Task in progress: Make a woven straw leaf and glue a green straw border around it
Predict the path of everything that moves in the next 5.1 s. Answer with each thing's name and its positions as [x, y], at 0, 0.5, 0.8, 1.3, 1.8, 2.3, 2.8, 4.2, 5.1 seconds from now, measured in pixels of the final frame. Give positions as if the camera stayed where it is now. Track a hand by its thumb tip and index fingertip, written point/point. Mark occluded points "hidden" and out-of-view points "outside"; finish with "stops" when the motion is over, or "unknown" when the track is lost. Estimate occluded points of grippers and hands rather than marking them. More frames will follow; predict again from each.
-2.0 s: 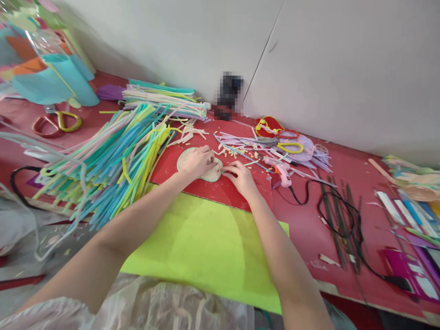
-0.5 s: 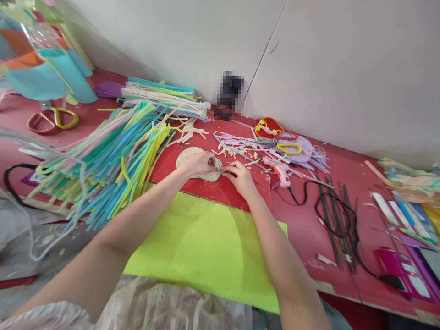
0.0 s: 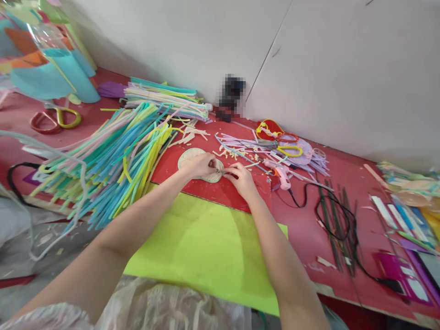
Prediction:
left hand: [215, 169]/[213, 168] [215, 170]/[213, 168] [207, 155]/[208, 155] [189, 139]/[189, 150] [196, 147]/[196, 148] [216, 169]/[216, 168] [217, 170]/[216, 169] [198, 179]/[201, 175] [198, 178]/[201, 175]

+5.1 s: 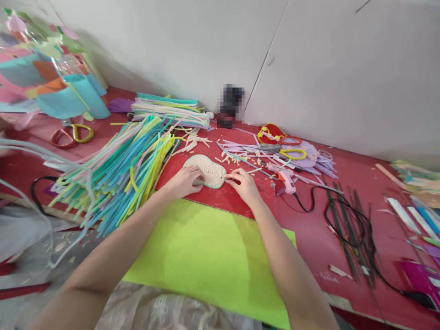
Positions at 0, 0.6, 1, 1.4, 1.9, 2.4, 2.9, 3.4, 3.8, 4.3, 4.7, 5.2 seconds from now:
left hand: [201, 185]/[204, 182] [208, 180]/[205, 179] [207, 179]/[206, 180] [207, 179]/[204, 179] [207, 181]/[206, 179] [206, 181]/[204, 179] [206, 181]/[204, 180] [210, 180]/[204, 178] [212, 181]/[205, 180] [211, 181]/[205, 180] [210, 181]/[205, 180] [213, 179]/[207, 181]

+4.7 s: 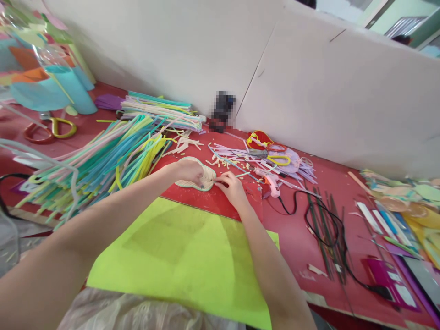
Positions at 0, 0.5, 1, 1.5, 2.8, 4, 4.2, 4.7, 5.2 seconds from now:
cream woven straw leaf with green border: [195, 173] [195, 174] [195, 174] [194, 173] [193, 172] [195, 159] [200, 147] [211, 126] [214, 127]
left hand: [200, 183]/[195, 182] [203, 181]/[196, 183] [212, 184]/[201, 182] [211, 185]/[201, 182] [181, 159]/[181, 159] [172, 141]/[186, 147] [165, 124]/[188, 133] [178, 125]/[204, 130] [185, 131]/[208, 138]
right hand: [216, 183]/[213, 180] [217, 183]/[213, 180] [216, 182]/[213, 181] [216, 182]/[213, 181] [216, 182]/[212, 179] [218, 178]/[218, 178] [221, 171]/[221, 171] [215, 160]/[215, 160] [214, 162]/[214, 163]

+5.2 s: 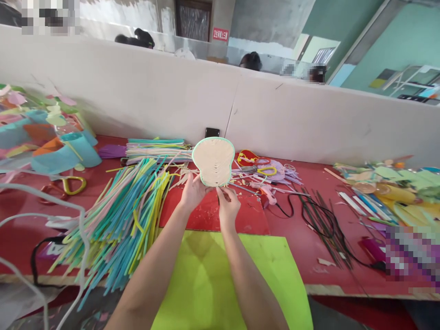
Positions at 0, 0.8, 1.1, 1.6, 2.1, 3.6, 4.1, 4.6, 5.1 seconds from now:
cream woven straw leaf with green border: [213, 161] [214, 162] [211, 163] [210, 166] [212, 167] [253, 165] [244, 176] [252, 179] [253, 181]
left hand: [192, 169]/[211, 171] [201, 173]/[211, 173] [209, 180]/[209, 176] [208, 179]/[208, 176] [209, 179]/[209, 176] [208, 176]/[213, 184] [206, 176]/[209, 181] [218, 185]/[224, 191] [222, 192]/[218, 184]
right hand: [219, 189]/[218, 189] [220, 189]/[219, 190] [218, 190]/[217, 189] [221, 191]/[220, 190] [222, 193]/[219, 192] [239, 176]/[237, 177] [240, 182]/[240, 183] stops

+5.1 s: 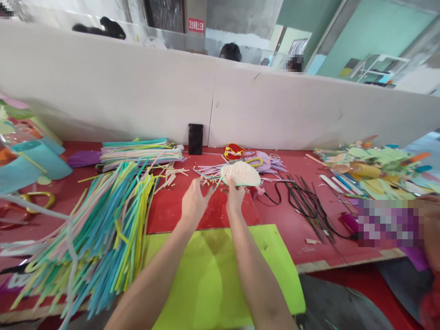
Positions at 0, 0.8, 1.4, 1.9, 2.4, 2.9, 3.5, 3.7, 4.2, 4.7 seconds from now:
cream woven straw leaf with green border: [240, 174] [227, 175] [202, 200] [201, 201] [197, 200] stops
pink hot glue gun: [257, 188] [257, 188] [257, 188] [253, 181] [257, 180] [265, 180] [237, 190] [253, 178] [246, 196] [239, 203]
left hand: [210, 189]/[205, 181] [203, 184]/[204, 183] [194, 179]/[195, 178] [199, 184]/[201, 184] [207, 191]/[208, 192] [209, 201]/[211, 201] [202, 203]/[204, 203] [197, 200]/[199, 200] [207, 211]/[211, 209] [210, 213]/[213, 211]
right hand: [230, 177]/[230, 176] [225, 179]/[221, 183] [204, 198]/[208, 205] [250, 177]/[249, 180] [254, 179]/[257, 182] [260, 185]/[265, 185] [234, 198]/[238, 195] [242, 181]/[247, 180] [242, 206]/[250, 201] [242, 215]/[245, 204]

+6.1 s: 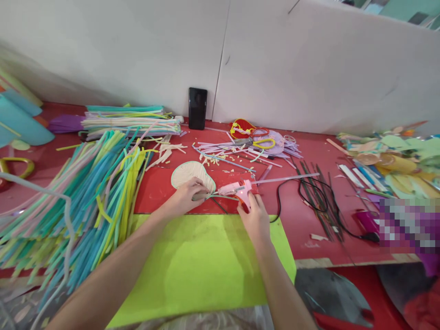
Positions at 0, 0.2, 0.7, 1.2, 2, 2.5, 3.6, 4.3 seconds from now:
pink hot glue gun: [239, 190] [239, 189] [240, 189] [273, 162] [261, 167] stops
right hand: [241, 203]/[246, 191] [241, 203]/[246, 191] [239, 200]/[249, 191] [264, 170]/[272, 167] [230, 185]/[226, 185] [215, 194]/[212, 193] stops

